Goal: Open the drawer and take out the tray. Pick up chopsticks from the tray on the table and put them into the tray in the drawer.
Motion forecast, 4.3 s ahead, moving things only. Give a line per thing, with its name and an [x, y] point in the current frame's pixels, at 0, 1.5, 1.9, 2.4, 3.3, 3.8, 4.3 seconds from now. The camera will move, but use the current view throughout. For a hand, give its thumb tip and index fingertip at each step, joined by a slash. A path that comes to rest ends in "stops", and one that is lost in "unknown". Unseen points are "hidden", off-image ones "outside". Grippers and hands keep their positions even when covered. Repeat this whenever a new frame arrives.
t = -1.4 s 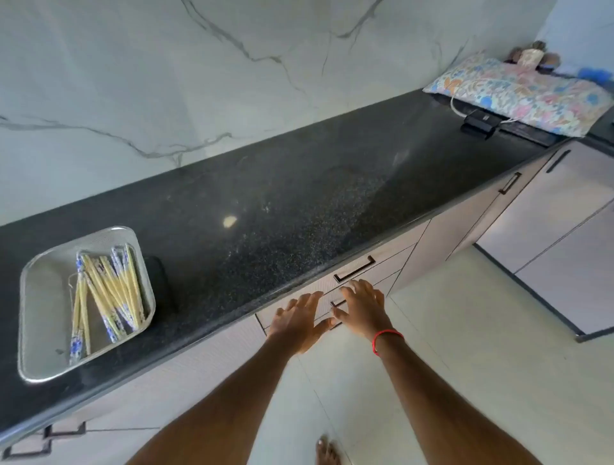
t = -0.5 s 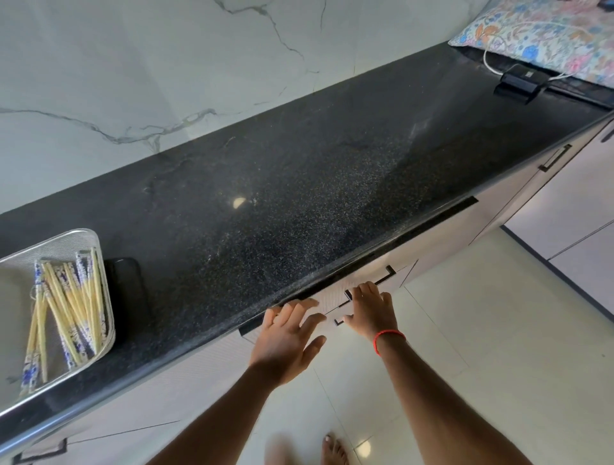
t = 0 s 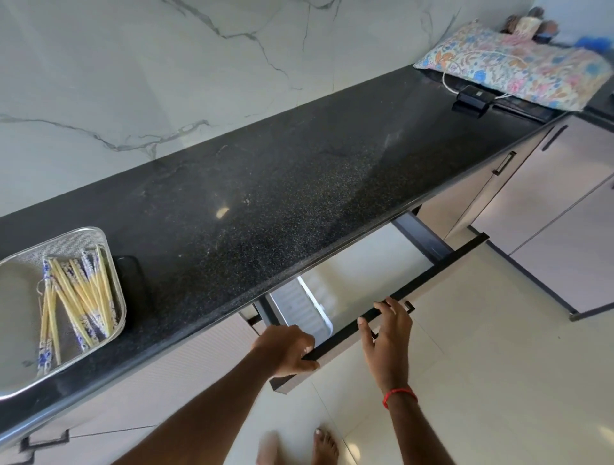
bunch of blue-patterned wooden chopsticks: hidden hidden hidden hidden [11, 287] [3, 306] [11, 301]
left hand: [319, 365]/[305, 351] [66, 303]/[58, 274] [39, 295]/[42, 285] [31, 280]/[37, 278] [14, 272]/[30, 283] outside/[10, 286] [4, 280]/[20, 284]
right hand: [361, 321]/[371, 308] [109, 318]/[120, 302] [61, 306]/[79, 299] [90, 294]/[86, 294] outside/[5, 293] [72, 299]/[77, 297] [58, 292]/[59, 296]

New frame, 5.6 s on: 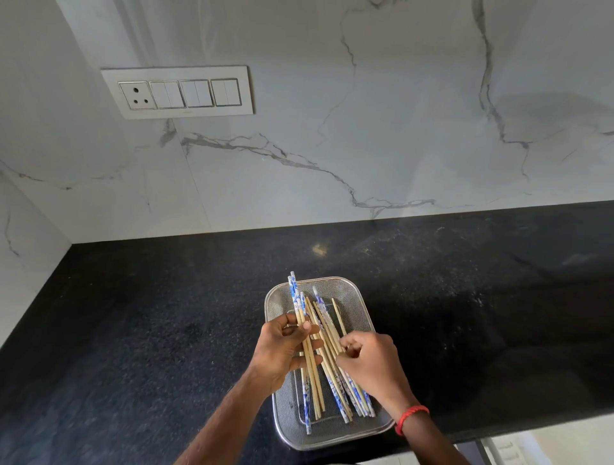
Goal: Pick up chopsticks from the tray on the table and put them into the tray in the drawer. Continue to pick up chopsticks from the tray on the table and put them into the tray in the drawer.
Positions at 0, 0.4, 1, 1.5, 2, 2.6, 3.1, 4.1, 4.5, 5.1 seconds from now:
bunch of blue-patterned wooden chopsticks: [306, 343] [321, 346] [397, 390] [479, 448] outside outside outside outside hidden hidden
left hand: [309, 325]/[309, 326] [324, 329]/[321, 327] [402, 376]/[402, 370] [483, 430]/[486, 416] outside outside outside [498, 451]/[498, 459] [391, 404]/[394, 405] [303, 369]/[315, 374]
right hand: [341, 357]/[338, 351] [324, 354]/[324, 341] [392, 399]/[392, 390] [468, 451]/[466, 445] outside outside outside [528, 455]/[533, 453] [417, 407]/[421, 401] [362, 362]/[355, 350]

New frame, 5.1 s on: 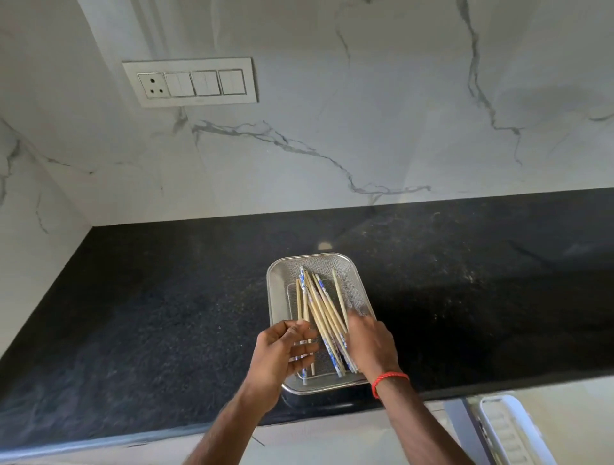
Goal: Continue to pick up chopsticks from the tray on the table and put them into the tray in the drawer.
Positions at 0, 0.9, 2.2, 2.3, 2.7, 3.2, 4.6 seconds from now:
bunch of blue-patterned wooden chopsticks: hidden [290, 337] [278, 325] [292, 326] [347, 346] [442, 397] outside
left hand: [299, 323]/[310, 329] [296, 327]/[301, 328] [283, 316]/[288, 314] [294, 318]/[300, 317] [349, 340]/[354, 340] [455, 405]/[455, 397] outside
right hand: [354, 323]/[348, 313] [345, 323]/[338, 308] [309, 330]/[309, 313] [307, 340]/[306, 321] [349, 362]/[349, 347] [440, 416]/[436, 409] outside

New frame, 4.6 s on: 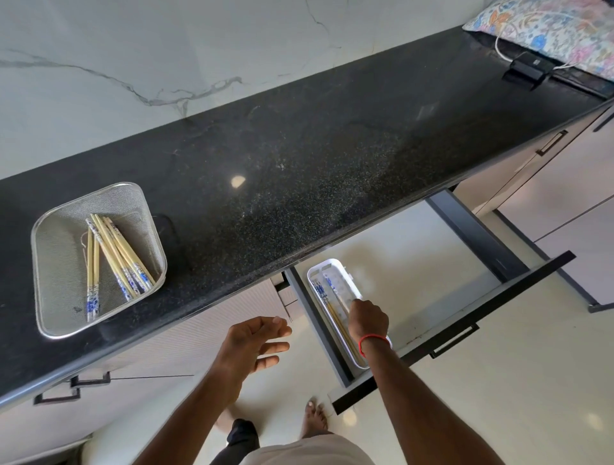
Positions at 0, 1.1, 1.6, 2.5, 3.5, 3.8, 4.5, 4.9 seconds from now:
bunch of blue-patterned wooden chopsticks: hidden hidden hidden hidden [49, 243] [27, 272] [26, 274] [29, 268]
left hand: [277, 318]/[286, 325] [264, 319]/[274, 325] [200, 295]/[214, 302] [16, 270]/[39, 272] [17, 249]/[43, 250] [17, 246]/[54, 258] [19, 259]/[49, 260] [31, 259]/[51, 258]
right hand: [359, 310]/[355, 309] [349, 315]/[349, 316] [289, 299]/[297, 298] [89, 261]/[95, 257] [52, 250]/[49, 248] [41, 243]/[21, 237] [118, 257]/[121, 255] [26, 282]/[19, 264]

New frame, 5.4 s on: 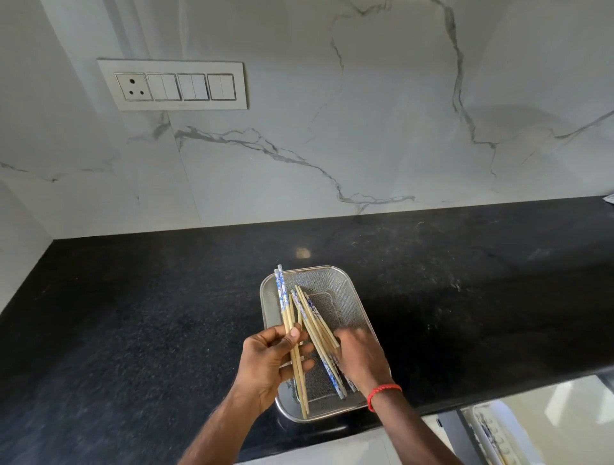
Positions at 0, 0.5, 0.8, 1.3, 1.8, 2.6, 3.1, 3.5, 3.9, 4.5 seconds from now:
bunch of blue-patterned wooden chopsticks: [293, 341] [315, 340] [345, 353] [421, 391] outside [543, 463] [536, 464] [528, 463] outside hidden
left hand: [298, 336]/[303, 335] [317, 337]/[321, 336] [351, 351]/[354, 350] [429, 389]/[429, 387] outside outside outside outside [504, 461]/outside [395, 365]/[411, 373]
right hand: [338, 343]/[333, 332] [324, 356]/[323, 336] [347, 372]/[349, 348] [421, 408]/[419, 398] outside outside outside outside outside [500, 414]/[501, 410]

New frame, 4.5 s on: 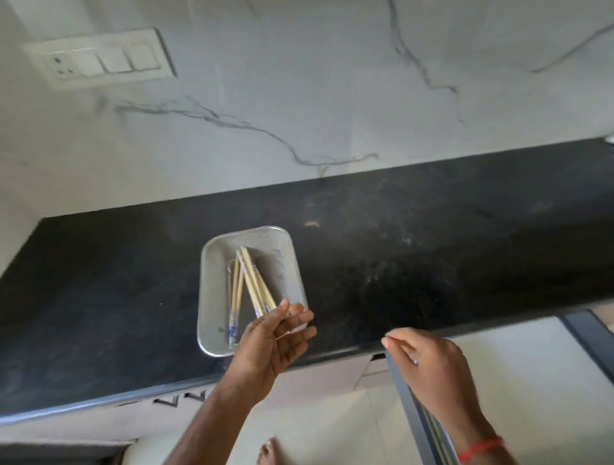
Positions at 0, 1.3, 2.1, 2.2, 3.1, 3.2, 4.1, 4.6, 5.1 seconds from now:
bunch of blue-patterned wooden chopsticks: hidden [216, 283] [202, 296] [203, 295] [192, 302] [191, 301] [272, 320] [355, 361] [468, 393]
left hand: [285, 304]/[303, 311] [217, 279]/[226, 284] [203, 290]/[212, 288] [204, 289]/[213, 287] [191, 295]/[202, 292] [190, 295]/[201, 292] [275, 320]/[284, 314] [356, 368]/[365, 361] [426, 437]/[425, 435]
right hand: [386, 346]/[389, 343] [212, 290]/[217, 299] [255, 290]/[256, 271] [242, 288]/[241, 269] [265, 291]/[259, 280] [259, 282]/[249, 278] [273, 294]/[295, 272] [355, 337]/[357, 324] [464, 385]/[468, 382]

